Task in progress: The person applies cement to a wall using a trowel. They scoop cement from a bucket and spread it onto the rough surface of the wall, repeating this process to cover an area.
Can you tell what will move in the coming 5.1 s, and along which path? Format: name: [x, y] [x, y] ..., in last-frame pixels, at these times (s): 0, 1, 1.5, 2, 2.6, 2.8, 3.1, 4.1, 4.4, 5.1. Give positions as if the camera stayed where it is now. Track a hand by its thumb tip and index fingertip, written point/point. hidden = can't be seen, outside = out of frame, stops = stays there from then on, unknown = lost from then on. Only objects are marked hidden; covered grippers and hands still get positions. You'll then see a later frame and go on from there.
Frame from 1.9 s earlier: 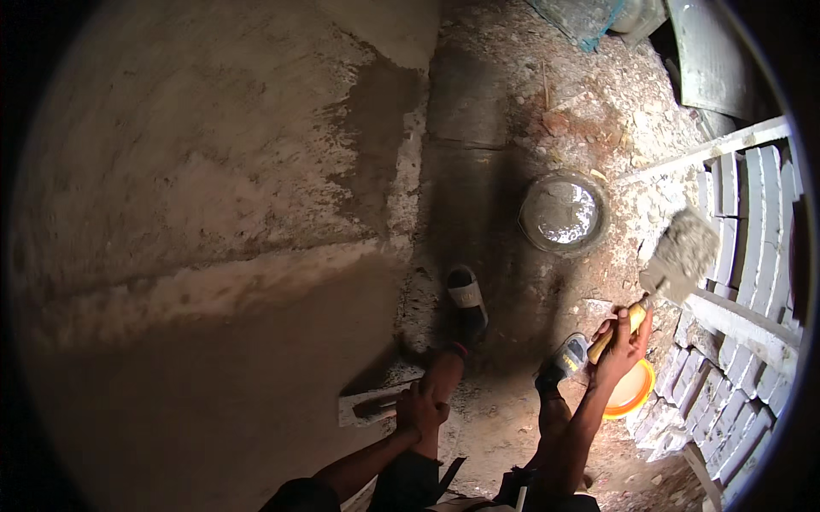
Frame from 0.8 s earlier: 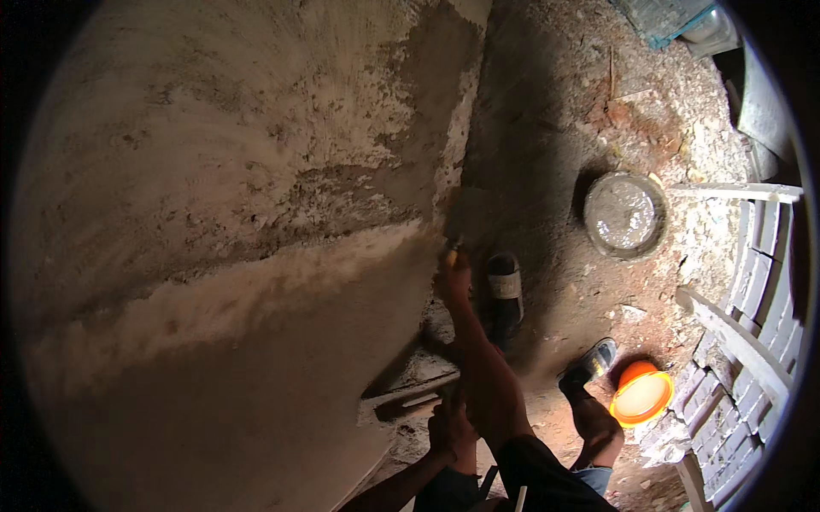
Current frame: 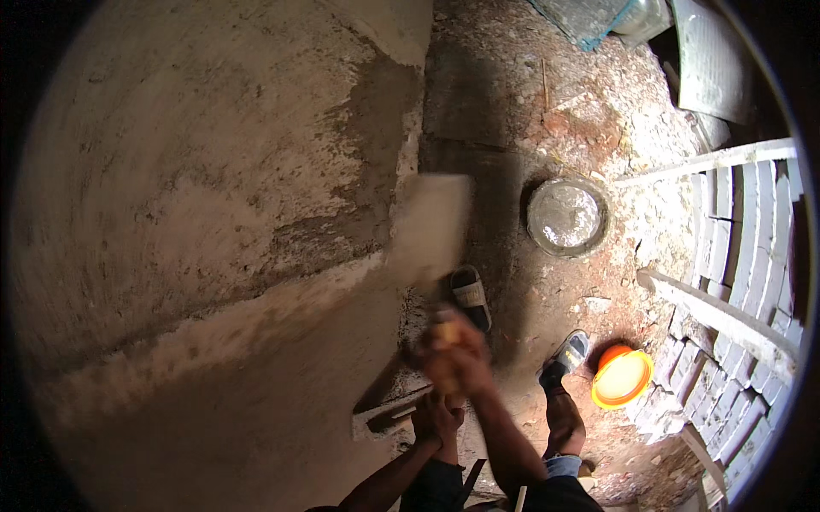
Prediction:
wooden-handled trowel: [429, 266] [585, 251] [552, 236] [587, 249] [388, 244] [448, 324] [586, 244] [614, 233] [446, 179] [605, 241]
left hand: [456, 405]/[440, 395] [449, 408]/[435, 392] [435, 406]/[424, 385] [444, 403]/[433, 386] [455, 401]/[441, 383] [457, 405]/[442, 385] [452, 411]/[440, 392] [454, 403]/[439, 389] [460, 404]/[444, 391] [453, 409]/[442, 388]
right hand: [443, 342]/[443, 316] [565, 281]/[580, 270] [547, 250]/[547, 252] [577, 286]/[581, 269] [421, 290]/[420, 271] [439, 367]/[448, 338] [569, 274]/[583, 265] [582, 275]/[593, 259] [426, 226]/[434, 210] [580, 258]/[589, 252]

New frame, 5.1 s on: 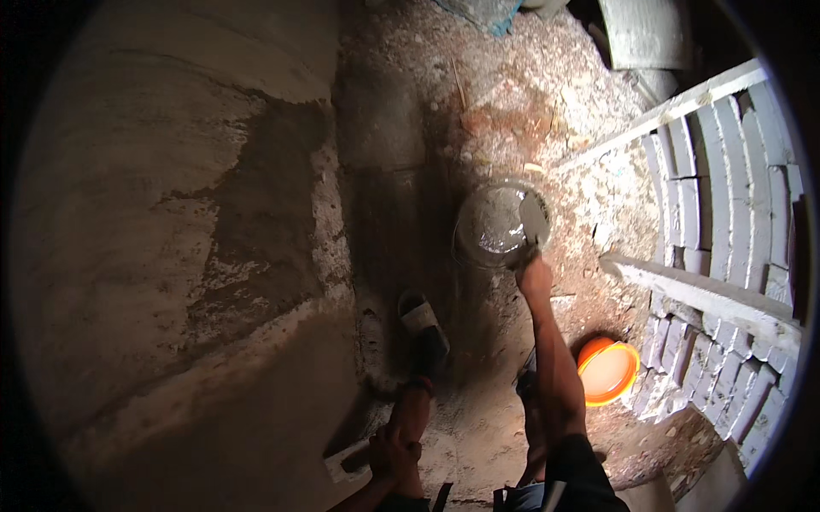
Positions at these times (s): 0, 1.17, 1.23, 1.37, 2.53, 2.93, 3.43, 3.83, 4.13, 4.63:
wooden-handled trowel: [533, 236] [514, 148] [485, 133] [283, 222] [487, 240] [550, 221] [225, 259] [494, 249] [496, 237] [485, 254]
left hand: [406, 446]/[389, 427] [410, 439]/[391, 423] [411, 436]/[391, 421] [417, 435]/[397, 422] [400, 441]/[380, 423] [395, 431]/[379, 418] [402, 423]/[384, 411] [398, 435]/[380, 421] stops
right hand: [508, 262]/[518, 252] [471, 203]/[502, 185] [411, 191]/[431, 176] [303, 259]/[296, 234] [483, 268]/[481, 262] [515, 275]/[537, 249] [265, 310]/[256, 275] [483, 297]/[499, 275] [488, 251]/[491, 248] [485, 294]/[485, 281]

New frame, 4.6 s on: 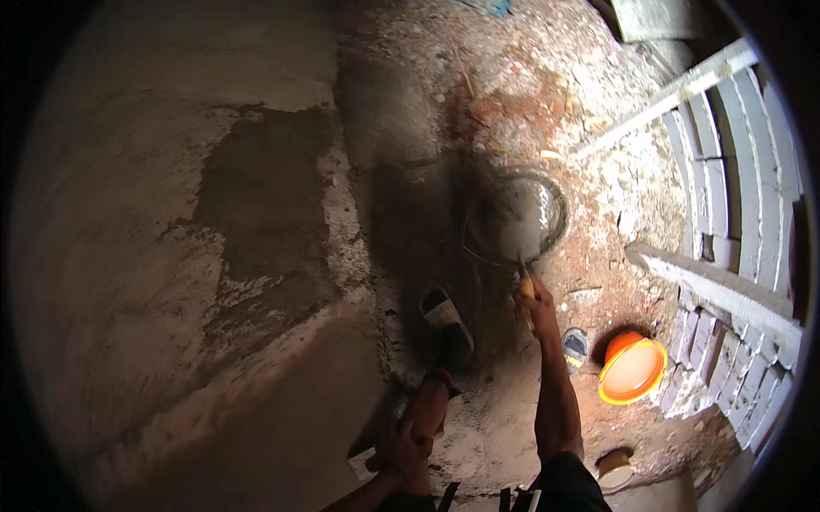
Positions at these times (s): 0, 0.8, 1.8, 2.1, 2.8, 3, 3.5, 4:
wooden-handled trowel: [520, 251] [166, 185] [501, 236] [536, 251] [287, 274] [430, 330] [529, 229] [509, 253]
right hand: [520, 294]/[521, 279] [206, 239]/[198, 217] [502, 256]/[500, 253] [533, 297]/[532, 288] [311, 319]/[301, 281] [432, 356]/[445, 331] [526, 256]/[531, 256] [519, 285]/[518, 280]

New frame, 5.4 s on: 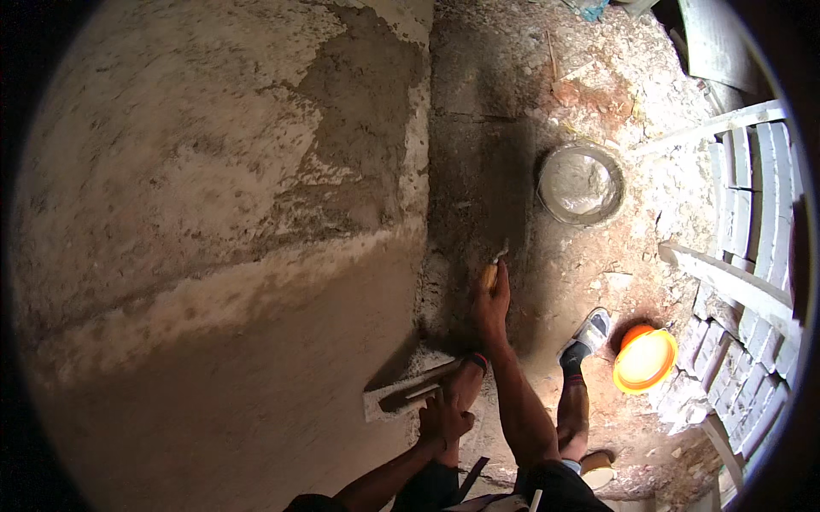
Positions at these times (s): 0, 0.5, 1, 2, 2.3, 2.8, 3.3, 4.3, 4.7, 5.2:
wooden-handled trowel: [504, 246] [402, 229] [314, 297] [538, 250] [618, 198] [579, 195] [600, 219] [426, 308] [412, 248] [330, 269]
left hand: [465, 410]/[453, 393] [473, 432]/[458, 411] [474, 421]/[461, 399] [461, 417]/[451, 395] [467, 418]/[458, 396] [458, 413]/[449, 393] [465, 412]/[456, 393] [470, 420]/[454, 401] [477, 430]/[457, 407] [476, 424]/[458, 401]
right hand: [473, 280]/[494, 261] [381, 269]/[401, 247] [332, 356]/[331, 328] [514, 293]/[532, 271] [608, 224]/[616, 217] [577, 218]/[575, 210] [595, 267]/[603, 243] [432, 351]/[450, 323] [390, 280]/[402, 264] [308, 329]/[330, 295]

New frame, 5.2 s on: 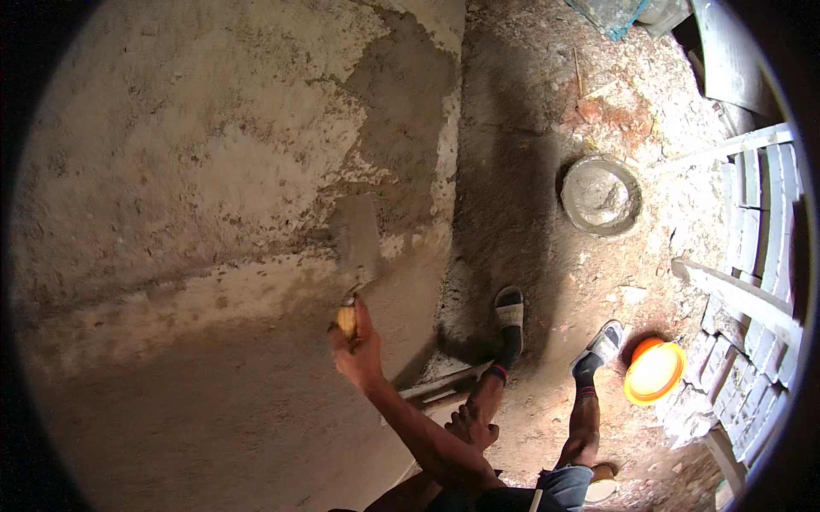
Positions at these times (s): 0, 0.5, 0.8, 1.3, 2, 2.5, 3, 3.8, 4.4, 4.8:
wooden-handled trowel: [359, 270] [600, 294] [397, 304] [508, 287] [347, 317] [344, 305] [623, 212] [594, 226] [614, 229] [614, 229]
gray cement bucket: [601, 196] [601, 196] [601, 196] [601, 196] [601, 196] [601, 196] [601, 196] [601, 196] [617, 210] [614, 210]
left hand: [489, 430]/[472, 406] [482, 424]/[467, 401] [493, 426]/[485, 402] [491, 418]/[474, 408] [484, 420]/[469, 400] [485, 413]/[476, 396] [484, 423]/[474, 402] [487, 413]/[474, 394] [568, 212]/[564, 207] [568, 214]/[566, 209]
right hand: [333, 329]/[358, 295] [569, 353]/[561, 341] [417, 358]/[439, 340] [476, 318]/[487, 305] [382, 387]/[354, 364] [390, 355]/[401, 329] [628, 224]/[629, 222] [591, 252]/[593, 246] [640, 277]/[640, 271] [661, 365]/[656, 363]

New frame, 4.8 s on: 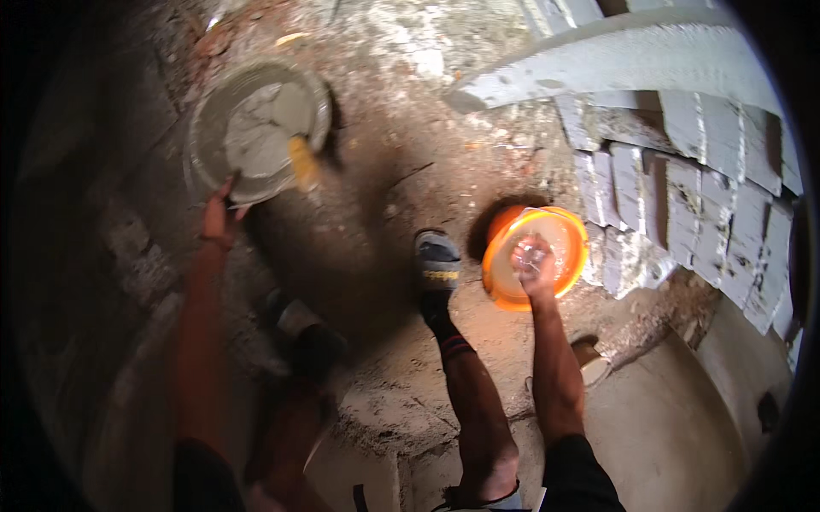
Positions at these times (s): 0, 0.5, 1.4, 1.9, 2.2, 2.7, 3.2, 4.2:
wooden-handled trowel: [293, 143] [315, 170] [328, 209] [291, 213] [322, 185] [320, 197] [318, 197] [310, 193]
gray cement bucket: [259, 133] [261, 196] [228, 200] [224, 206] [240, 181] [229, 193] [223, 210] [226, 200]
left hand: [235, 185]/[240, 176] [269, 231]/[252, 218] [289, 221]/[274, 203] [271, 224]/[256, 207] [281, 211]/[266, 195] [287, 212]/[266, 196] [273, 225]/[255, 211] [288, 218]/[266, 200]
right hand: [538, 239]/[528, 243] [310, 187]/[318, 166] [353, 237]/[355, 213] [304, 235]/[315, 228] [353, 222]/[339, 193] [351, 227]/[346, 220] [330, 210]/[329, 203] [351, 228]/[335, 195]

